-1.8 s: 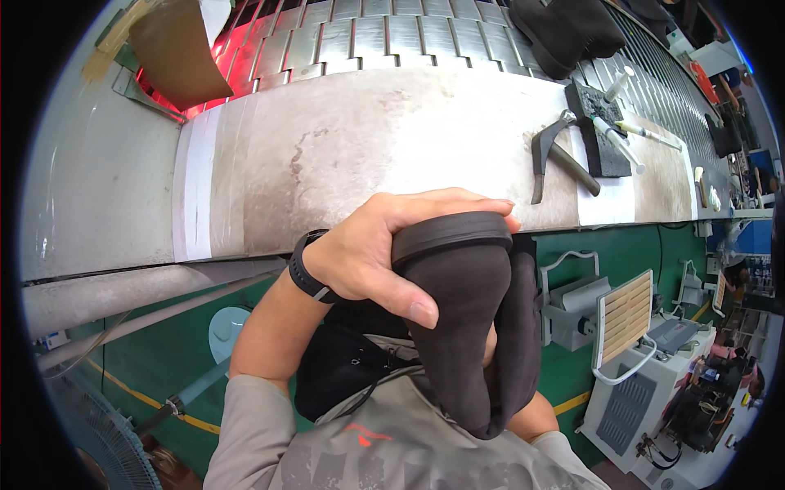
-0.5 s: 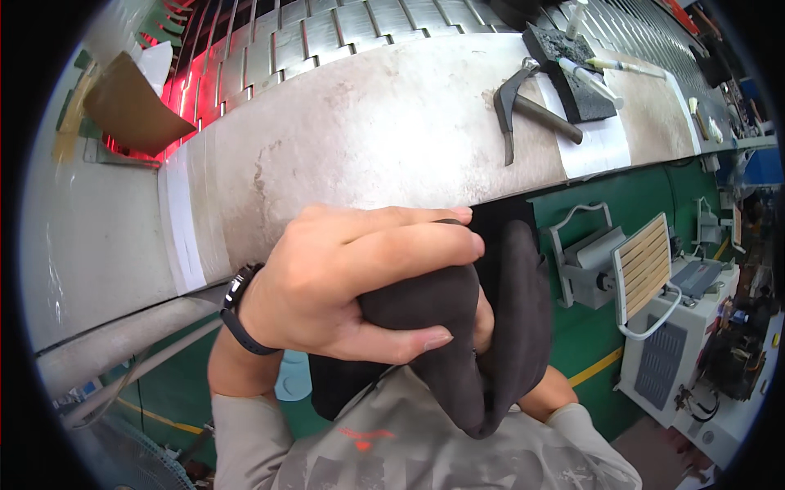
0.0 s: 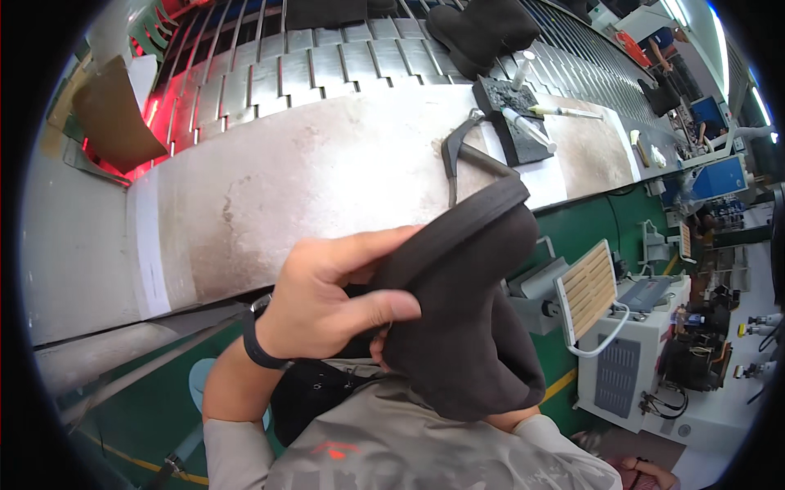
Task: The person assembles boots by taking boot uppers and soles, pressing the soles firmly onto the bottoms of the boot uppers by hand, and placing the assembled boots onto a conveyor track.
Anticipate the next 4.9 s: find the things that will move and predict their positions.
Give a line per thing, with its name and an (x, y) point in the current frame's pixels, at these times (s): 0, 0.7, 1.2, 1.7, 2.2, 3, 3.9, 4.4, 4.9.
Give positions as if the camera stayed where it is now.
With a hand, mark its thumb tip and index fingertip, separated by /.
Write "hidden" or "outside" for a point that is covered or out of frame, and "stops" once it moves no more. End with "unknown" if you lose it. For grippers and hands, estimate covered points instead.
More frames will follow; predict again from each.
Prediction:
dark brown suede boot with black sole: (456, 312) (447, 316) (449, 306) (439, 325) (412, 289) (371, 158) (370, 143) (372, 152) (375, 154)
left hand: (411, 305)/(423, 231) (422, 308)/(411, 237) (420, 303)/(391, 214) (436, 295)/(364, 146) (407, 292)/(362, 66) (380, 178)/(342, 76) (373, 187)/(335, 85) (372, 183)/(331, 85) (378, 179)/(335, 86)
right hand: (407, 309)/(399, 271) (399, 337)/(409, 285) (395, 332)/(397, 284) (405, 305)/(404, 279) (460, 297)/(401, 286) (420, 90)/(462, 8) (403, 59)/(404, 18) (405, 54)/(403, 23) (425, 58)/(425, 19)

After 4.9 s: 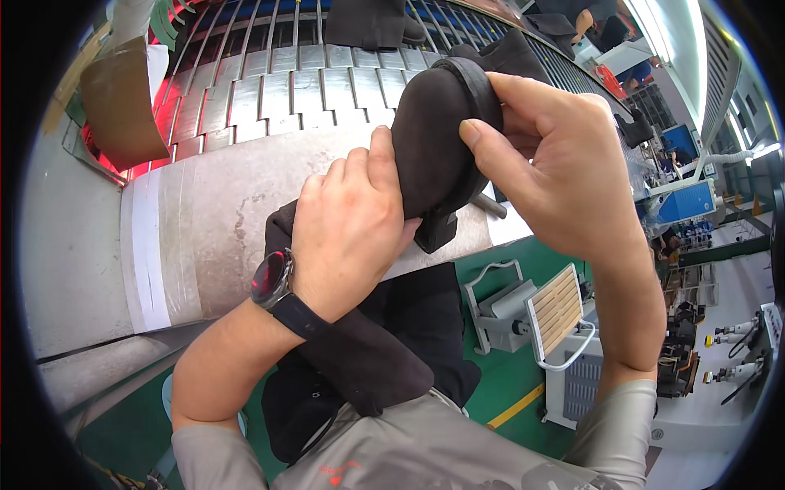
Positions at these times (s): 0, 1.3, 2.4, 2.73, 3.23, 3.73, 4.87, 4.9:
dark brown suede boot with black sole: (420, 196) (359, 216) (388, 169) (392, 158) (373, 246) (345, 230) (316, 180) (307, 181)
left hand: (405, 213)/(382, 125) (365, 164)/(342, 111) (379, 205)/(354, 116) (389, 207)/(362, 114) (337, 309)/(326, 218) (286, 301)/(250, 228) (356, 172)/(318, 54) (359, 178)/(317, 57)
right hand: (484, 128)/(483, 89) (385, 151)/(404, 129) outside/(358, 19) outside/(352, 36) (328, 70)/(412, 107) (431, 95)/(409, 140) (491, 102)/(457, 78) (489, 102)/(454, 78)

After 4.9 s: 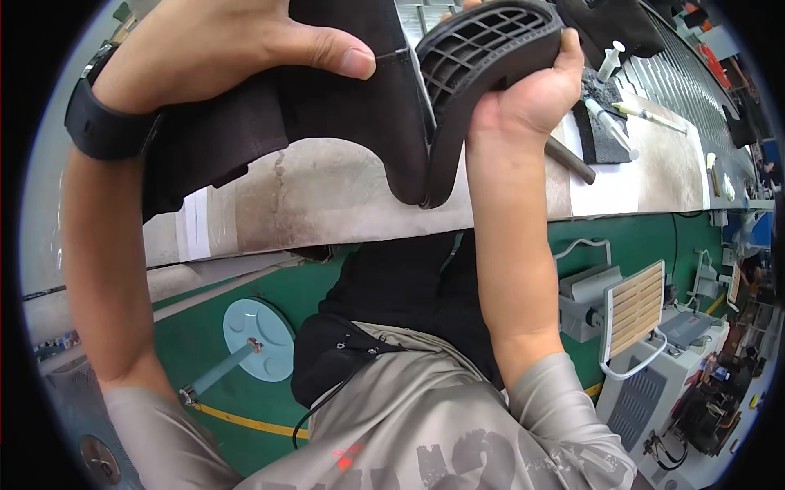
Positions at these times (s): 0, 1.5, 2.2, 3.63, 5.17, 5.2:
dark brown suede boot with black sole: (343, 104) (330, 97) (340, 100) (396, 56) (381, 366) (385, 364)
left hand: (387, 95)/outside (353, 48)/outside (395, 83)/outside (394, 87)/outside (346, 384)/(338, 330) (345, 382)/(337, 335)
right hand: (571, 34)/(521, 0) (376, 139)/(434, 69) outside outside (461, 454)/(502, 360) (457, 456)/(499, 335)

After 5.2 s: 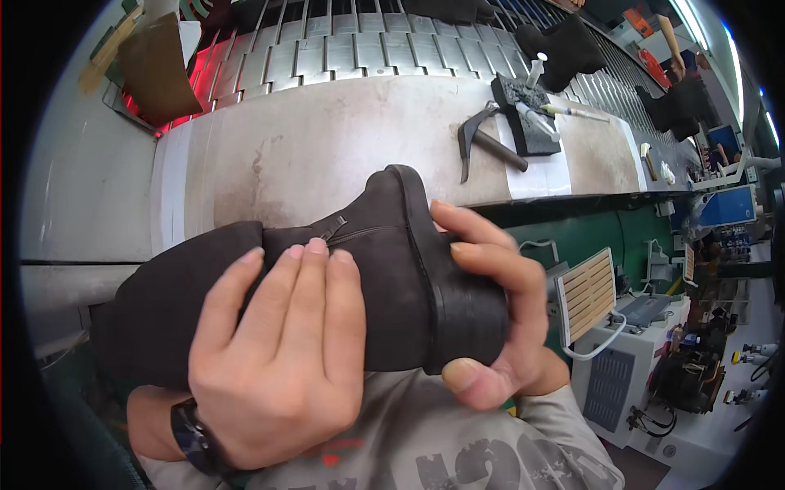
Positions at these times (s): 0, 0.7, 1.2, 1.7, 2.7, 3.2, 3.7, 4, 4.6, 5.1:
dark brown suede boot with black sole: (368, 276) (389, 329) (351, 277) (305, 195) (312, 230) (414, 171) (438, 202) (437, 205) (424, 221) (331, 166)
left hand: (334, 305)/(328, 252) (384, 362)/(387, 341) (296, 294)/(321, 245) (368, 397)/(326, 248) (359, 310)/(355, 306) (407, 242)/(433, 130) (478, 247)/(483, 220) (467, 254)/(484, 231) (470, 283)/(487, 255) (336, 218)/(332, 194)
right hand: (445, 370)/(454, 241) (487, 336)/(468, 328) (413, 406)/(423, 296) (392, 284)/(394, 237) (409, 288)/(405, 277) (463, 234)/(475, 176) (548, 281)/(595, 239) (550, 285)/(566, 256) (542, 336)/(557, 220) (370, 233)/(379, 194)

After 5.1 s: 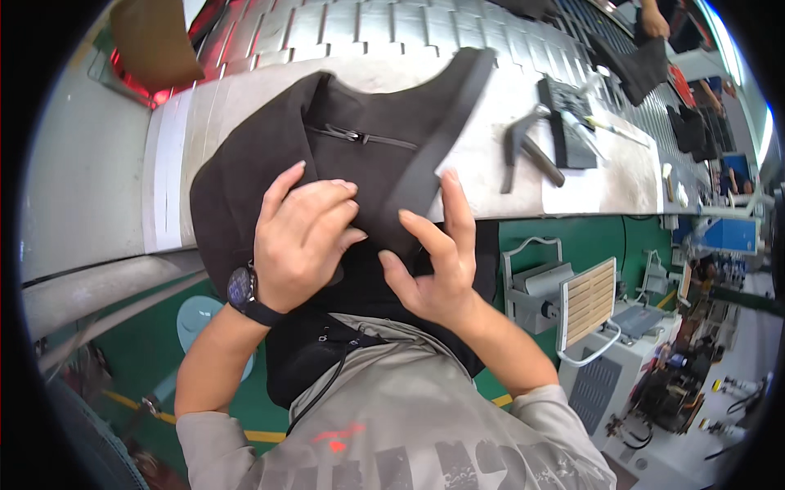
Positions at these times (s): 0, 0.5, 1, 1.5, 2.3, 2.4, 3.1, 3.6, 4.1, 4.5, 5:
dark brown suede boot with black sole: (350, 165) (349, 159) (366, 153) (439, 90) (443, 142) (449, 138) (389, 210) (353, 158) (348, 149) (374, 144) (386, 157)
left hand: (350, 227)/(349, 202) (427, 241)/(390, 174) (398, 216)/(407, 183) (435, 187)/(416, 55) (423, 201)/(415, 108) (434, 196)/(411, 112) (463, 140)/(406, 102) (379, 242)/(383, 155) (346, 175)/(315, 95) (399, 52)/(378, 73) (399, 58)/(369, 85)
right hand: (388, 246)/(405, 209) (477, 212)/(466, 165) (463, 148)/(460, 135) (489, 146)/(511, 106) (465, 131)/(465, 153) (457, 133)/(475, 155) (466, 17)/(447, 33) (397, 87)/(416, 59) (431, 32)/(441, 61) (482, 41)/(451, 54) (387, 35)/(399, 63)

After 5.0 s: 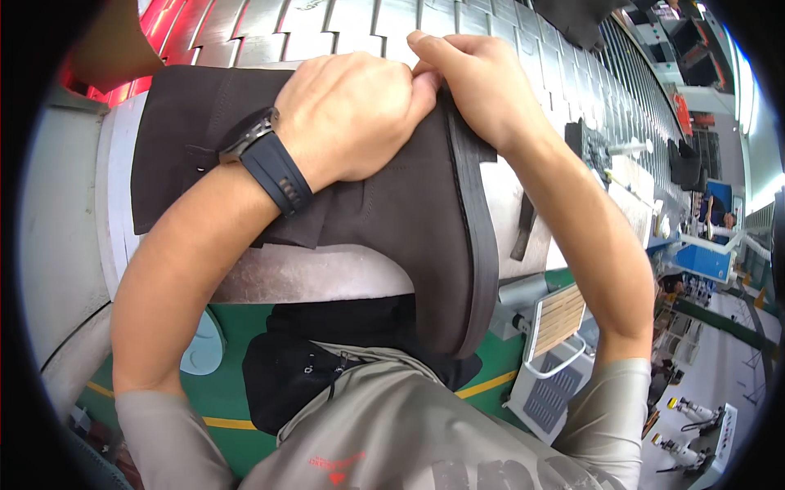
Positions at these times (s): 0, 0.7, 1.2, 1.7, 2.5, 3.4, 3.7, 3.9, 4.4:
dark brown suede boot with black sole: (392, 202) (384, 169) (365, 198) (375, 192) (525, 350) (633, 265) (629, 260) (634, 260) (627, 267)
left hand: (431, 77)/(381, 101) (421, 243)/(458, 201) (443, 263)/(476, 237) (441, 263)/(475, 229) (491, 358)/(591, 292) (608, 322)/(666, 189) (617, 315)/(669, 194) (614, 311)/(670, 192) (583, 298)/(670, 197)
right hand: (418, 38)/(423, 74) (458, 119)/(478, 98) (538, 235)/(478, 190) (539, 232)/(487, 190) (554, 458)/(593, 318) (720, 266)/(658, 259) (702, 253)/(654, 211) (703, 259)/(651, 219) (654, 349)/(680, 188)

